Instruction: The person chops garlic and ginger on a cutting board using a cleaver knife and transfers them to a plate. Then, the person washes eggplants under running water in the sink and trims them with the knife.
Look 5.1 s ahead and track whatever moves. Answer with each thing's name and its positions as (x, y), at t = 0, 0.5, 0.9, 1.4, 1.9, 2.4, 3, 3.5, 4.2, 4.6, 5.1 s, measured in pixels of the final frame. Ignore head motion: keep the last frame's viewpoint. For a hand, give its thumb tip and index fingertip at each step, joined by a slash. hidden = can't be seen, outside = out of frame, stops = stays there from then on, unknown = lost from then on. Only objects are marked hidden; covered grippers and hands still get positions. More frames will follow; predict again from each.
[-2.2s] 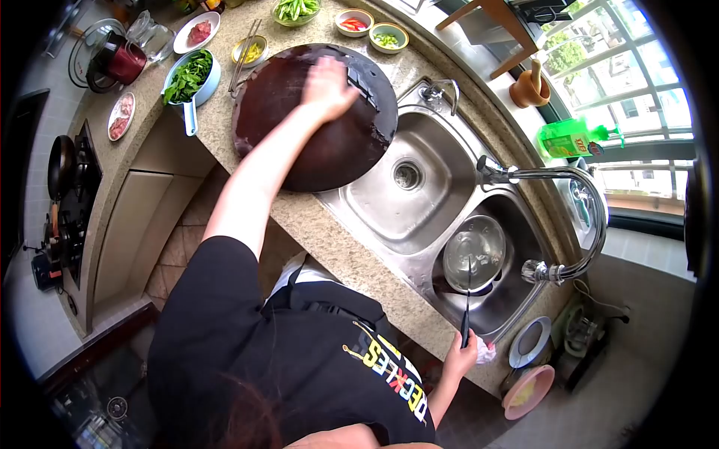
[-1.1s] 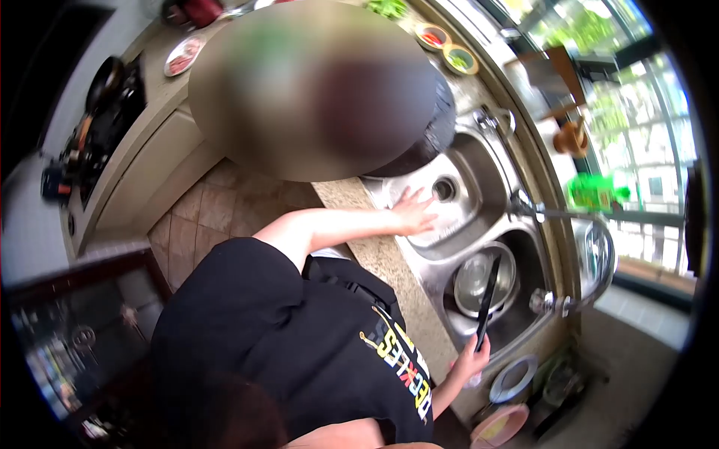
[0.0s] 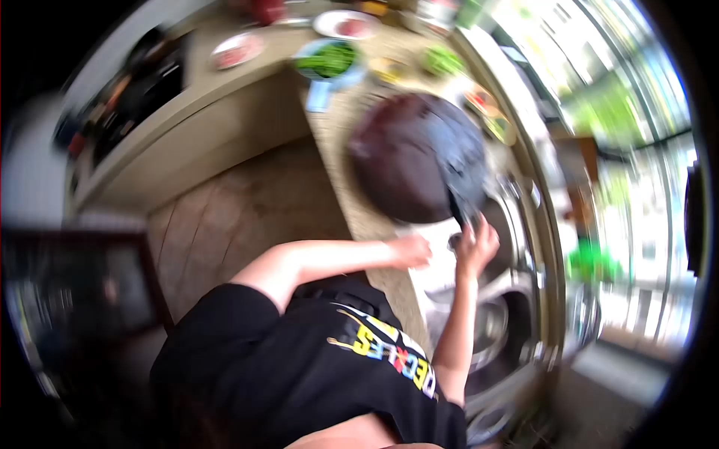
black cleaver: (456, 193) (451, 170) stops
white plate with garlic and ginger: hidden hidden hidden outside outside outside outside (462, 442) (432, 306) (435, 235) (409, 122)
left hand: (422, 265)/(422, 261) (441, 285)/(443, 286) (452, 334)/(475, 337) (456, 384)/(473, 385) (469, 399)/(477, 401) (457, 396)/(462, 396) (447, 390)/(457, 391) (412, 364)/(426, 363) (346, 273)/(356, 268) (330, 163)/(332, 156) (314, 88)/(320, 95)
right hand: (467, 226)/(482, 215) (456, 348)/(455, 342) (443, 392)/(445, 386) (448, 446)/(451, 442) outside outside outside outside/(457, 447) (448, 331)/(448, 318) (457, 265)/(454, 253) (430, 160)/(431, 154)

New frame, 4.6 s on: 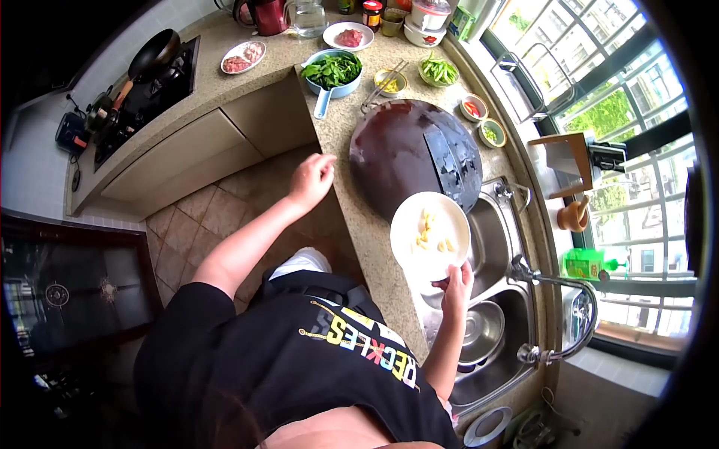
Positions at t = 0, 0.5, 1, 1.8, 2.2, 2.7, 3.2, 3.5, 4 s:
white plate with garlic and ginger: (430, 236) (408, 133) (406, 96) (414, 121) (410, 119) (407, 116) (407, 115) (404, 117) (395, 108)
pair of dark chopsticks: (385, 82) (385, 82) (385, 82) (383, 82) (384, 73) (372, 33) (360, 42) (358, 38) (351, 41)
left hand: (331, 167)/(333, 160) (317, 97)/(322, 103) (288, 63)/(287, 59) (379, 94)/(388, 64) (381, 78)/(387, 57) (366, 32)/(366, 34) (342, 48)/(342, 42) (348, 43)/(342, 38) (383, 79)/(401, 54)
right hand: (453, 265)/(450, 254) (426, 164)/(427, 159) (419, 122)/(421, 118) (424, 152)/(427, 149) (421, 148)/(424, 145) (418, 143)/(420, 141) (417, 139)/(419, 137) (414, 141)/(416, 138) (405, 128)/(407, 126)

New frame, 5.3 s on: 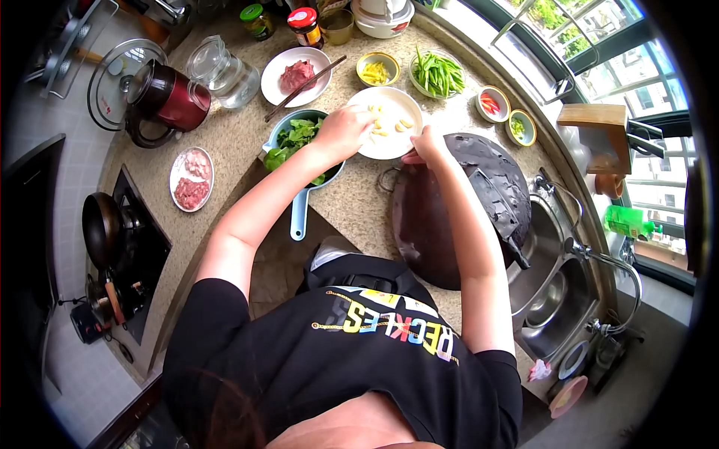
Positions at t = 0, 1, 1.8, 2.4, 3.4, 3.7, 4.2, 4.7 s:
black cleaver: (494, 213) (494, 206) (533, 288) (523, 274) (473, 238) (478, 246) stops
peeled garlic clove: (407, 123) (414, 121) (466, 218) (464, 227) (464, 224) (466, 222) stops
left hand: (370, 126)/(375, 119) (415, 124)/(416, 118) (461, 232)/(465, 225) (462, 232)/(465, 229) (460, 229)/(461, 227) stops
right hand: (410, 134)/(416, 135) (507, 261)/(521, 239) (510, 315)/(508, 314) (517, 302)/(519, 297) (483, 273)/(488, 272) (489, 283)/(494, 283) stops

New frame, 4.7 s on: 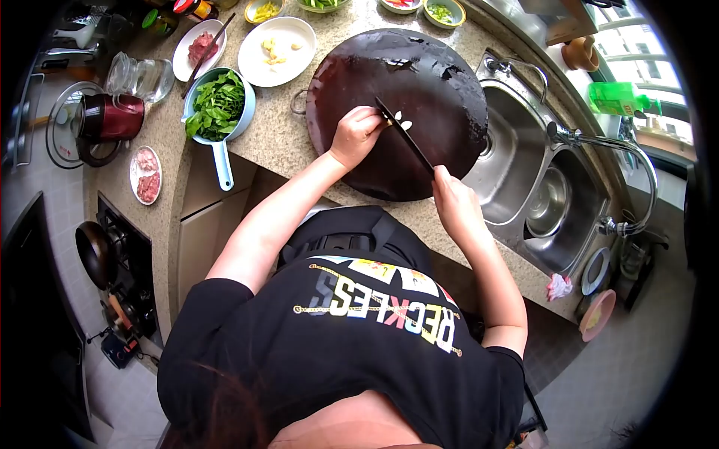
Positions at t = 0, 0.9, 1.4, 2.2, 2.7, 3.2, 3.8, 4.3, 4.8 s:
black cleaver: (409, 141) (399, 129) (405, 139) (422, 132) (417, 145) (407, 135) (407, 130) (429, 134) (438, 137)
left hand: (383, 125)/(382, 121) (380, 125)/(382, 120) (379, 123)/(382, 121) (391, 125)/(391, 115) (384, 130)/(389, 125) (385, 131)/(388, 129) (385, 131)/(388, 126) (403, 117)/(402, 111) (407, 109)/(404, 105)
right hand: (437, 184)/(442, 180) (424, 173)/(429, 171) (430, 181)/(437, 178) (436, 175)/(441, 169) (435, 187)/(442, 185) (431, 179)/(436, 176) (427, 172)/(433, 168) (443, 177)/(449, 174) (446, 181)/(451, 177)

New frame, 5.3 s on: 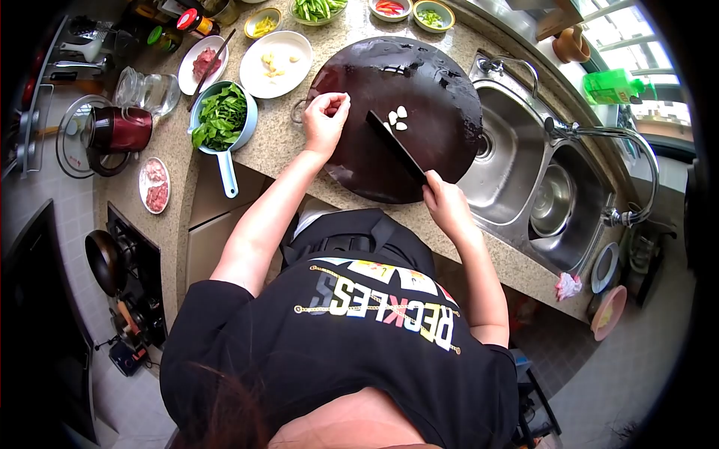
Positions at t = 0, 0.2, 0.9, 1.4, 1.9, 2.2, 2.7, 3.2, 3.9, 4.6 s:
black cleaver: (399, 152) (415, 139) (398, 136) (397, 144) (412, 148) (407, 138) (412, 143) (411, 145) (403, 139) (403, 140)
peeled garlic clove: (293, 59) (293, 59) (293, 59) (293, 59) (300, 58) (305, 58) (384, 124) stops
left hand: (348, 100)/(346, 97) (372, 120)/(375, 114) (373, 131)/(375, 128) (328, 90)/(330, 84) (298, 60)/(298, 59) (309, 60)/(309, 55) (376, 128)/(382, 122) (381, 128)/(382, 123) (374, 127)/(380, 123) (375, 125)/(378, 122)

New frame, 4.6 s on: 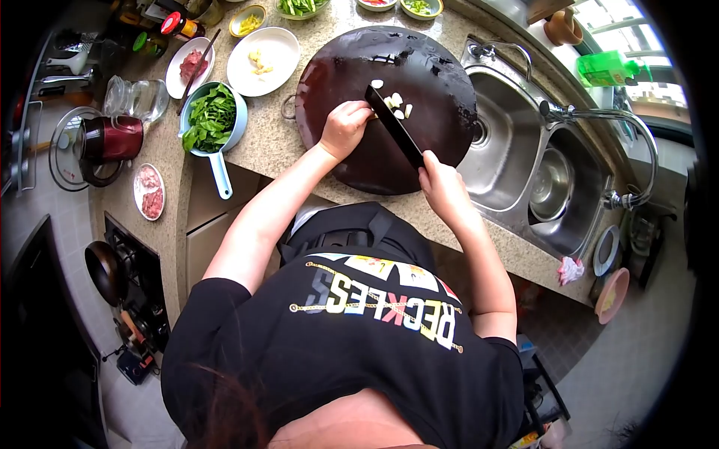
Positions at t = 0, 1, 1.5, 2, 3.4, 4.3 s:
black cleaver: (397, 130) (406, 128) (401, 127) (400, 126) (413, 142) (406, 108)
peeled garlic clove: (399, 106) (399, 106) (399, 106) (399, 106) (397, 108) (395, 79)
peeled garlic clove: (373, 112) (383, 108) (381, 109) (385, 102) (394, 104) (387, 73)
left hand: (367, 116)/(370, 113) (376, 115)/(378, 110) (375, 116)/(377, 111) (376, 116)/(376, 112) (392, 119)/(395, 97) (390, 85)/(389, 70)
right hand: (423, 168)/(431, 166) (426, 167)/(432, 164) (427, 165)/(431, 161) (425, 166)/(430, 162) (414, 171)/(415, 166) (410, 139)/(411, 132)

